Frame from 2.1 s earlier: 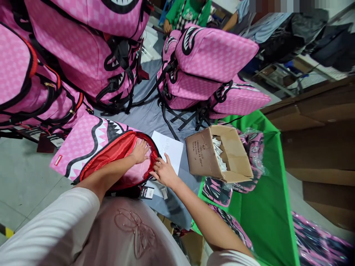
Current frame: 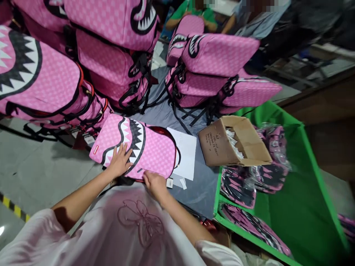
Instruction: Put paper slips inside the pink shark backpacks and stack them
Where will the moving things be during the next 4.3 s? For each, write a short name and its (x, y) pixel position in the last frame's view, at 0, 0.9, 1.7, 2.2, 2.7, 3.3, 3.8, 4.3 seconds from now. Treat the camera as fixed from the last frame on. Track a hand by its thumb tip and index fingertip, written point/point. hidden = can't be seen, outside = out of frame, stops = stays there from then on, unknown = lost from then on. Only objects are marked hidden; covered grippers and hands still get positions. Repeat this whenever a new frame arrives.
pink shark backpack: (135, 149) (129, 148) (128, 146) (129, 148) (130, 146) (131, 145) (132, 146) (132, 148)
left hand: (130, 164)/(130, 151) (115, 149)/(118, 141) (114, 148)/(116, 140) (115, 148)/(118, 140) (116, 148)/(118, 140) (132, 175)/(140, 160) (130, 169)/(141, 159) (128, 166)/(139, 159)
right hand: (145, 177)/(145, 173) (145, 172)/(148, 170) (146, 171)/(151, 169) (145, 168)/(146, 167) (169, 173)/(169, 172) (152, 181)/(152, 178) (133, 175)/(133, 174) (179, 174)/(175, 174)

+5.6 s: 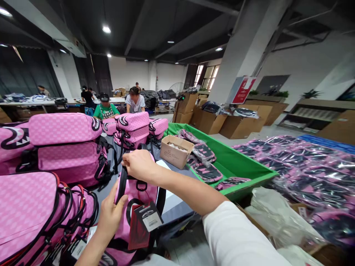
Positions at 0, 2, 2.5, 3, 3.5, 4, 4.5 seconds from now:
pink shark backpack: (135, 211) hidden (128, 172) (116, 189) (116, 188) (120, 187) (118, 184)

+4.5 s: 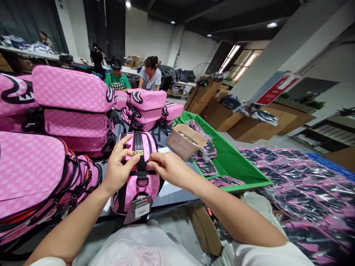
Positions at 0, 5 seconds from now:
pink shark backpack: (137, 174) (179, 103)
left hand: (138, 157)/(135, 161) (147, 209)/(138, 194)

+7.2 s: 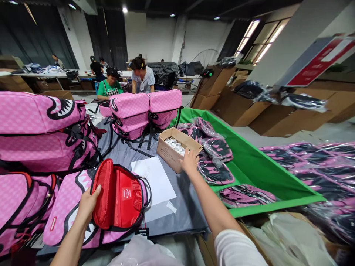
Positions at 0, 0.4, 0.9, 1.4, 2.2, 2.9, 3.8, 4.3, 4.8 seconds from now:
pink shark backpack: (94, 207) (100, 203) (105, 197) (108, 193) (99, 197) (103, 193) (106, 193) stops
small white slip: hidden hidden hidden (186, 145) (167, 193) (184, 160) hidden hidden hidden
left hand: (100, 186)/(101, 185) (100, 188)/(99, 186) (102, 188)/(99, 187) (108, 183)/(103, 182) (90, 183)/(89, 183) (90, 184)/(87, 183) (85, 187)/(80, 186) (88, 188)/(83, 187) (87, 189)/(85, 187)
right hand: (180, 159)/(184, 150) (185, 164)/(183, 163) (178, 158)/(177, 156) (181, 146)/(181, 146) (166, 187)/(164, 187) (183, 163)/(185, 163) (167, 174)/(170, 174) (167, 176)/(166, 177) (164, 176)/(167, 176)

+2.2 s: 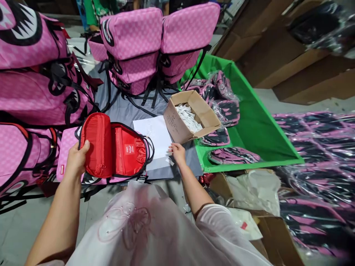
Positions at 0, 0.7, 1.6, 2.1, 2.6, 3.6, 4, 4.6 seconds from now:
pink shark backpack: (103, 154) (106, 151) (109, 150) stops
small white slip: (170, 151) (196, 121) hidden hidden hidden hidden hidden hidden
left hand: (90, 141)/(89, 141) (90, 142)/(87, 141) (85, 145)/(81, 144) (88, 146)/(83, 144) (88, 147)/(85, 145) (84, 147)/(81, 145) stops
right hand: (169, 147)/(167, 146) (195, 124)/(196, 125) (171, 135)/(173, 134) (171, 136)/(169, 137) (167, 136)/(170, 136) (163, 131)/(164, 132) (164, 130)/(164, 131) (166, 132)/(164, 127)

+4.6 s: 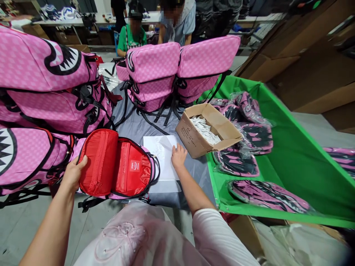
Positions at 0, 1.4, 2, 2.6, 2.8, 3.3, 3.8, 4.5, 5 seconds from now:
pink shark backpack: (113, 167) (111, 167) (98, 172) (104, 167) (106, 167) (108, 168) (85, 175) (74, 170) (78, 166)
thin white paper sheet: (161, 156) (162, 155) (162, 158) (166, 157) (167, 157) (169, 156) (153, 164) (137, 174) (141, 170)
left hand: (90, 158)/(89, 155) (86, 158)/(85, 156) (86, 159)/(88, 157) (90, 160)/(88, 157) (93, 160)/(89, 158) (98, 158)/(93, 158) (88, 158)/(93, 156) (78, 156)/(88, 154) (78, 155)/(88, 154)
right hand: (175, 152)/(173, 147) (173, 151)/(175, 151) (173, 143)/(175, 145) unknown

